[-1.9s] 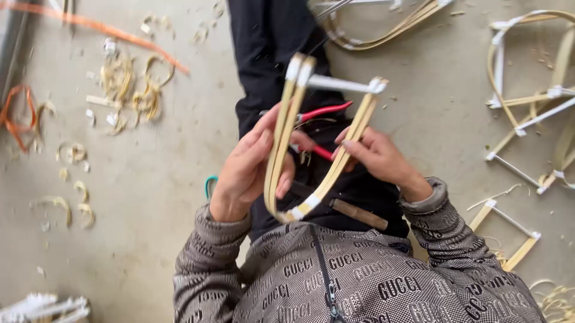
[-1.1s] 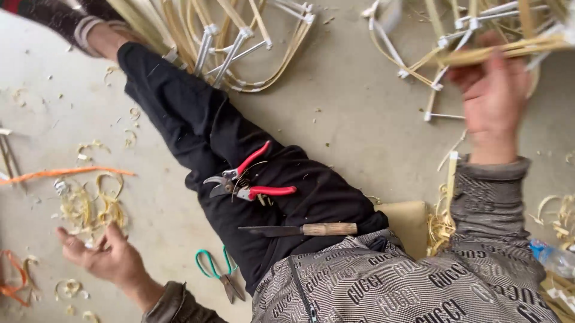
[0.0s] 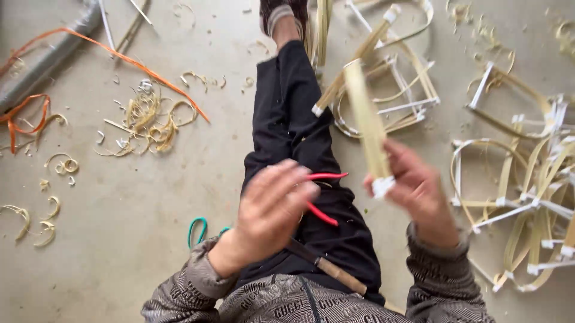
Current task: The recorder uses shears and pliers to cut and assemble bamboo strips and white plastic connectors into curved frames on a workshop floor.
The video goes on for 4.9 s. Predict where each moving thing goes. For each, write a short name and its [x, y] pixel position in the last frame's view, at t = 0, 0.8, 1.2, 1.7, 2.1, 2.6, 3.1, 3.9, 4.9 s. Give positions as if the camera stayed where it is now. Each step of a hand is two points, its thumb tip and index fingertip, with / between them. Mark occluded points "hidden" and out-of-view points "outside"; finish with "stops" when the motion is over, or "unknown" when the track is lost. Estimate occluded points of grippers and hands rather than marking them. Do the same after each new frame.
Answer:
red-handled pruning shears: [314, 190] [290, 195] [300, 192] [359, 193] [327, 198] [348, 178] [357, 189] [332, 194] [293, 191]
wooden-handled knife: [322, 264] [322, 264] [322, 264] [322, 264] [322, 264] [322, 264] [322, 264] [322, 264] [320, 247]
U-shaped bamboo frame with white crossbar: [368, 126] [236, 243] [223, 251] [272, 278] [280, 281] [312, 241] [278, 268] [267, 250] [240, 239]
left hand: [299, 202]/[311, 183] [234, 199]/[235, 178] [246, 207]/[260, 196] [281, 204]/[289, 186] [285, 209]/[292, 193] [276, 251]/[297, 226] [293, 199]/[299, 186] [276, 200]/[279, 185] [224, 182]/[229, 165]
right hand: [391, 189]/[382, 141] [302, 225]/[293, 182] [312, 211]/[304, 172] [343, 193]/[343, 171] [331, 199]/[316, 177] [321, 193]/[323, 172] [336, 200]/[341, 166] [339, 213]/[324, 179] [301, 222]/[307, 221]

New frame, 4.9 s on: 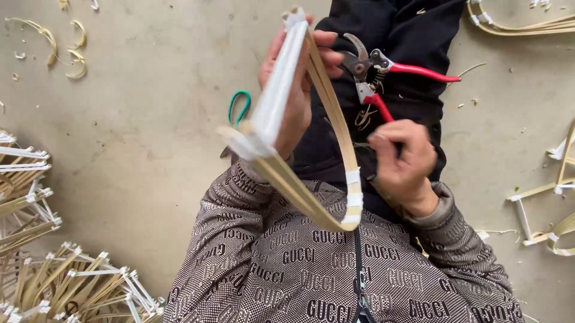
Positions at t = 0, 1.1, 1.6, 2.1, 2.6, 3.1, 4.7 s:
wooden-handled knife: [382, 166] [359, 184] [383, 177] hidden hidden hidden [399, 170]
U-shaped bamboo frame with white crossbar: [299, 135] hidden [198, 132] [267, 113] [273, 99] [285, 80] hidden
right hand: [380, 133]/[388, 134] [352, 174]/[330, 131] [372, 145]/[374, 96] [344, 133]/[339, 109] [347, 114]/[347, 83] [375, 70]/[370, 61] outside

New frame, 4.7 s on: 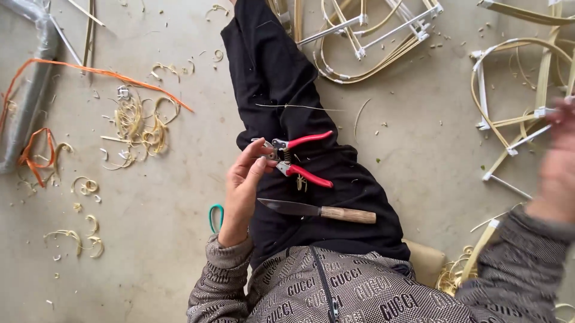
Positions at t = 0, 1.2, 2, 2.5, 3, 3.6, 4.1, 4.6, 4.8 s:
red-handled pruning shears: [289, 157] [289, 157] [286, 145] [330, 126] [395, 114] [334, 137] [315, 121] [310, 154] [307, 157]
U-shaped bamboo frame with white crossbar: [332, 18] [258, 64] [208, 221] [252, 222] [283, 235] [288, 215] [280, 153] [285, 186] [282, 194]
left hand: [262, 160]/[263, 140] [312, 285]/[326, 276] [234, 175]/[242, 157] [253, 181]/[255, 160] [273, 167]/[279, 150] [251, 160]/[254, 144] [251, 204]/[252, 155] [272, 151]/[264, 120] [279, 142]/[282, 121]
right hand: [571, 128]/[564, 120] [332, 120]/[311, 98] [306, 169]/[285, 132] [320, 147]/[306, 109] [361, 106]/[369, 76] [322, 149]/[305, 119] [300, 131]/[297, 123] [287, 155]/[280, 145] [285, 164]/[282, 161]

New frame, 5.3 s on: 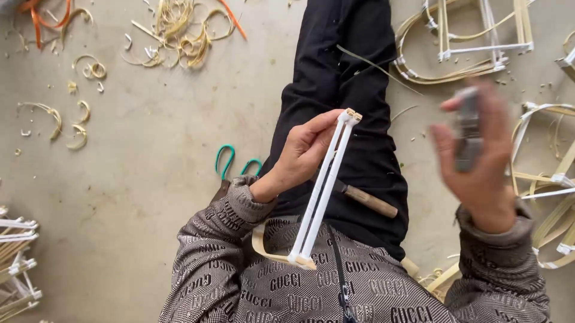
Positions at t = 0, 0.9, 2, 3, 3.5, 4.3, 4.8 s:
red-handled pruning shears: [467, 130] [348, 145] [342, 159] stops
U-shaped bamboo frame with white crossbar: [305, 197] [276, 144] [384, 128] [445, 120] [555, 129] hidden hidden
U-shaped bamboo frame with white crossbar: [481, 25] hidden hidden hidden hidden [489, 23] outside
U-shaped bamboo frame with white crossbar: hidden hidden hidden hidden hidden [442, 60] [541, 77]
left hand: [337, 131]/[352, 114] [272, 91]/[283, 86] [317, 112]/[315, 81] [380, 201]/[390, 148] [340, 138]/[341, 101] [300, 131]/[302, 107] [337, 153]/[362, 142]
right hand: [433, 125]/[468, 87] [345, 169]/[352, 119] [403, 172]/[402, 154] [411, 152]/[401, 138] [544, 174]/[550, 159] [447, 45]/[440, 46] [388, 142]/[374, 133]

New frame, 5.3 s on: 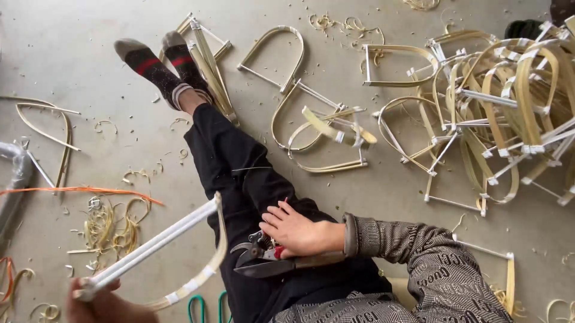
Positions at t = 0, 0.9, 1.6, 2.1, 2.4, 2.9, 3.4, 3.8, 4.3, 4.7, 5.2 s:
red-handled pruning shears: [265, 247] [274, 231] [329, 166] [290, 210] [296, 210] [290, 232] [293, 228] [282, 207] [269, 192] [257, 213] [274, 206]
U-shaped bamboo frame with white crossbar: [162, 256] [247, 292] [272, 306] [282, 309] [281, 309] outside [281, 313] [289, 305] [231, 247] [252, 260] [240, 271]
left hand: [88, 286]/[83, 283] [251, 266]/[250, 246] [263, 232]/[267, 218] [266, 236]/[268, 220] [267, 235]/[271, 218] [274, 245]/[281, 231] [272, 242]/[279, 230] [276, 252]/[287, 240] [194, 295]/[188, 258] [244, 227]/[234, 203] [244, 239]/[245, 221]
right hand: [283, 260]/[260, 228] [287, 234]/[267, 211] [305, 180]/[310, 151] [298, 207]/[277, 186] [311, 217]/[283, 191] [298, 249]/[275, 214] [296, 229]/[285, 218] [280, 214]/[282, 204] [254, 216]/[248, 203] [242, 234]/[245, 232] [275, 222]/[270, 200]

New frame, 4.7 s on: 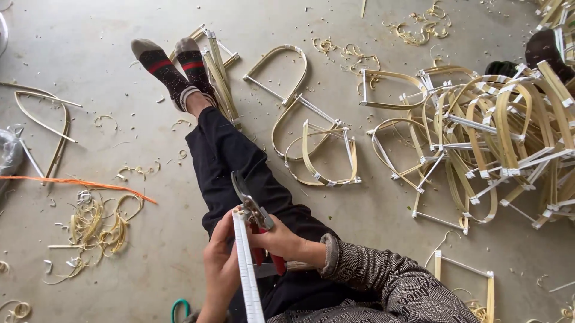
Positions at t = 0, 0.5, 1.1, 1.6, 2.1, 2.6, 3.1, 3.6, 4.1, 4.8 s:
red-handled pruning shears: [258, 220] [275, 215] [319, 194] [323, 192] [294, 215] [274, 219] [283, 245] [283, 251] [264, 218] [258, 215]
U-shaped bamboo frame with white crossbar: [248, 267] [234, 278] [259, 285] [235, 296] [228, 285] [231, 311] outside outside [181, 292] [281, 206]
left hand: [245, 233]/[237, 207] [241, 245]/[244, 227] [251, 253]/[259, 238] [242, 232]/[249, 216] [232, 232]/[239, 214] [233, 245]/[236, 228] [253, 262]/[256, 245] [255, 266]/[260, 246] [184, 240]/[194, 230] [268, 259]/[266, 233]
right hand: [241, 240]/[242, 238] [274, 231]/[271, 208] [298, 206]/[296, 188] [307, 208]/[301, 186] [293, 234]/[278, 205] [277, 232]/[267, 204] [287, 236]/[271, 218] [292, 255]/[266, 229] [265, 240]/[253, 200] [289, 208]/[283, 202]

